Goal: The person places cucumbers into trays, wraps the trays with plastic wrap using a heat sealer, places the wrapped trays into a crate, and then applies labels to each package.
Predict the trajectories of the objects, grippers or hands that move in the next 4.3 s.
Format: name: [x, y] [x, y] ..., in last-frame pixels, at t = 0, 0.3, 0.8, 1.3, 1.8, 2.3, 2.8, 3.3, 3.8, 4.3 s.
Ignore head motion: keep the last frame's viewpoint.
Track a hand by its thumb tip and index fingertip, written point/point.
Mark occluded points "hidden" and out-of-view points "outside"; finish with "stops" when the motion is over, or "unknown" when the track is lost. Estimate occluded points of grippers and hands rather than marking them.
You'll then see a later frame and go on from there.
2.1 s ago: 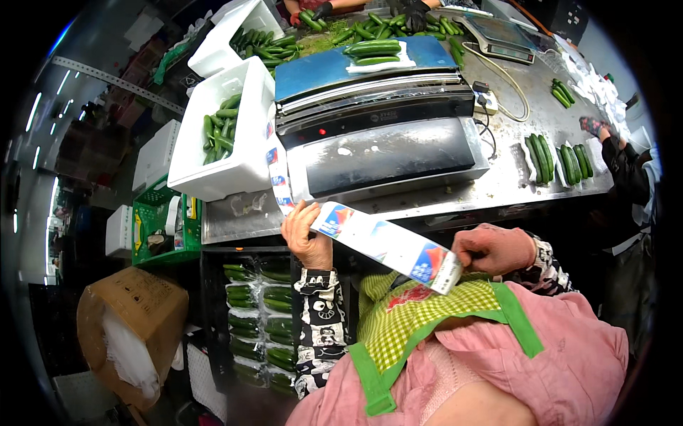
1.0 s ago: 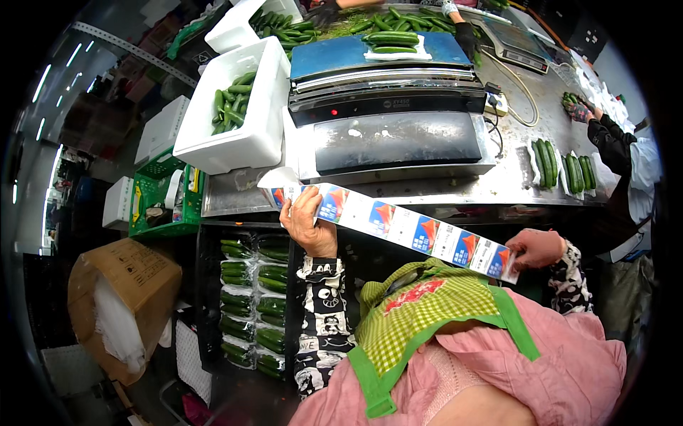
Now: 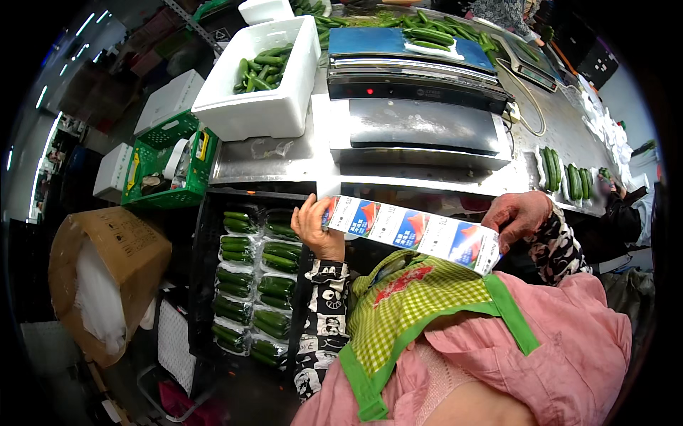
long strip of labels on white backing: [390, 225] [377, 228] [326, 244] [311, 259] [310, 257] [338, 266] [344, 284] [322, 283] [277, 281] [279, 281]
blue and white product label: hidden hidden [348, 260] [314, 284] [305, 273] [264, 223] [284, 226] stops
left hand: [341, 207]/[329, 199] [368, 213]/[351, 207] [336, 244]/[323, 233] [322, 269]/[314, 266] [308, 262]/[309, 265] [344, 278]/[344, 282] [347, 289]/[347, 296] [321, 287]/[319, 295] [272, 283]/[265, 285] [284, 278]/[278, 274]
right hand: [498, 251]/[489, 249] [452, 227]/[433, 198] [370, 268]/[341, 228] [318, 271]/[313, 253] [310, 257]/[298, 255] [262, 212]/[261, 212] [289, 218]/[280, 214] [297, 219]/[286, 215] [278, 277]/[280, 273] [278, 274]/[275, 267]

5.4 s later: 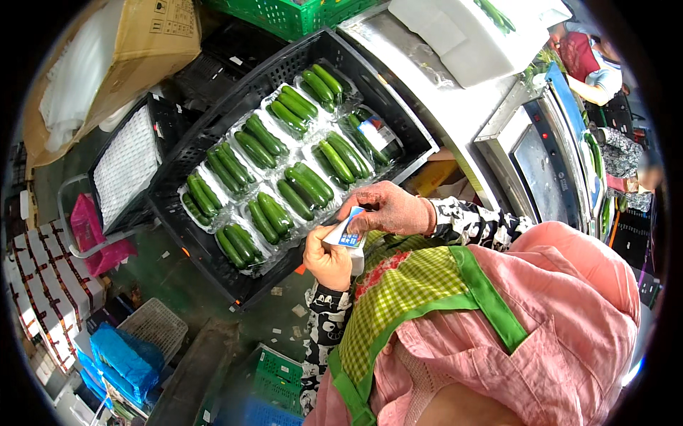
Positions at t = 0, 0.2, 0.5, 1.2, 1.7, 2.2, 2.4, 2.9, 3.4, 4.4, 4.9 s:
long strip of labels on white backing: [341, 236] [353, 251] [360, 251] [344, 244] [327, 247] [325, 257] [346, 268] [327, 278] [322, 276] [289, 277] [311, 267]
blue and white product label: [351, 230] [356, 229] [345, 161] [342, 165] [343, 157] stops
blue and white product label: hidden hidden hidden hidden [336, 256] [336, 254] [334, 258] [307, 181] [302, 189] stops
blue and white product label: hidden hidden hidden hidden hidden hidden hidden hidden hidden [289, 283] [274, 249]
left hand: [336, 227]/[333, 229] [347, 225]/[343, 233] [348, 258]/[335, 268] [333, 246]/[319, 258] [324, 243]/[301, 234] [321, 244]/[316, 242] [317, 245]/[317, 247] [318, 293]/[316, 295] [319, 281]/[315, 290] [291, 268]/[283, 266] [308, 277]/[302, 287]
right hand: [351, 230]/[344, 221] [355, 212]/[353, 208] [337, 145]/[337, 144] [326, 165]/[327, 157] [338, 250]/[348, 236] [335, 246]/[327, 243] [331, 240]/[326, 240] [298, 168]/[299, 168] [304, 200]/[291, 165] [294, 272]/[286, 261] [274, 226]/[273, 225]

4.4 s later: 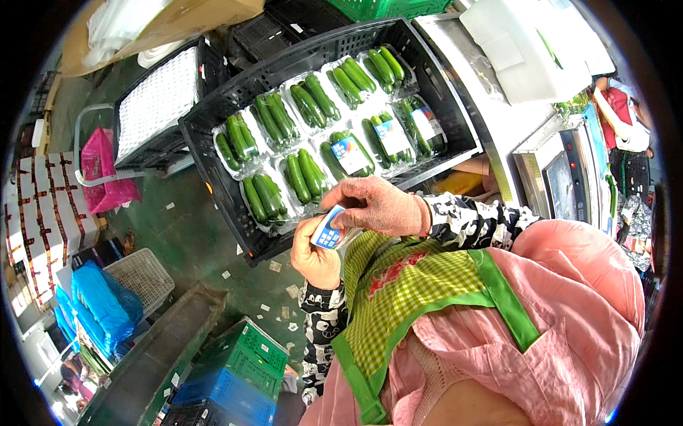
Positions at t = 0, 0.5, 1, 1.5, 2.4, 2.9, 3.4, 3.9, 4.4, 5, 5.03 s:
long strip of labels on white backing: [326, 231] [338, 235] [333, 255] [327, 236] [304, 236] [313, 251] [302, 265] [261, 231] [283, 234] [287, 225] [282, 217]
blue and white product label: [333, 231] [322, 196] [303, 177] stops
blue and white product label: hidden hidden hidden hidden [315, 236] [276, 201] [266, 198] [255, 197] stops
blue and white product label: hidden hidden hidden hidden hidden hidden hidden [272, 253] [276, 229] [247, 198] [244, 173]
left hand: [328, 223]/[320, 219] [332, 244]/[322, 253] [325, 274]/[324, 275] [286, 242]/[288, 234] [301, 224]/[295, 226] [299, 265]/[294, 273] [290, 287]/[288, 291] [241, 225]/[246, 226] [291, 214]/[268, 204] [271, 221]/[268, 231] [271, 225]/[270, 236]
right hand: [336, 223]/[328, 212] [319, 178]/[317, 177] [304, 172]/[308, 150] [285, 190]/[282, 201] [309, 232]/[301, 220] [270, 183]/[269, 183] [269, 184]/[269, 169] [277, 232]/[278, 228] [287, 216]/[279, 195] [253, 161]/[251, 162] [248, 150]/[247, 150]

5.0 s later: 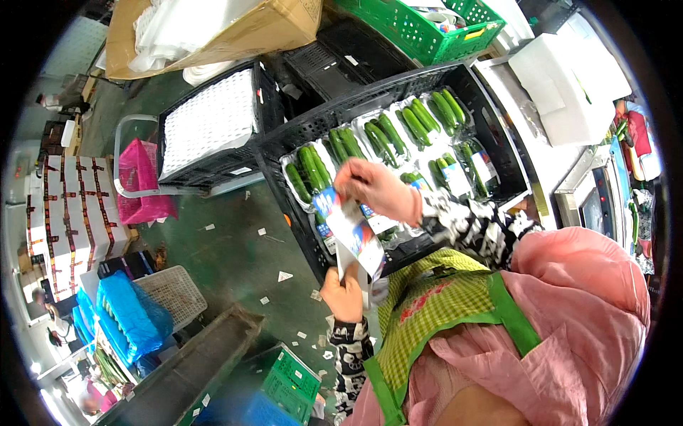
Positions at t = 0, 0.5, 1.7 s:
long strip of labels on white backing: [361, 253] [363, 289] [414, 244]
blue and white product label: [335, 210] [309, 171] [346, 164]
left hand: [350, 261]/[347, 271] [354, 294]/[353, 293] [416, 238]/[411, 220]
right hand: [338, 186]/[337, 187] [312, 162]/[315, 151] [420, 233]/[422, 225]

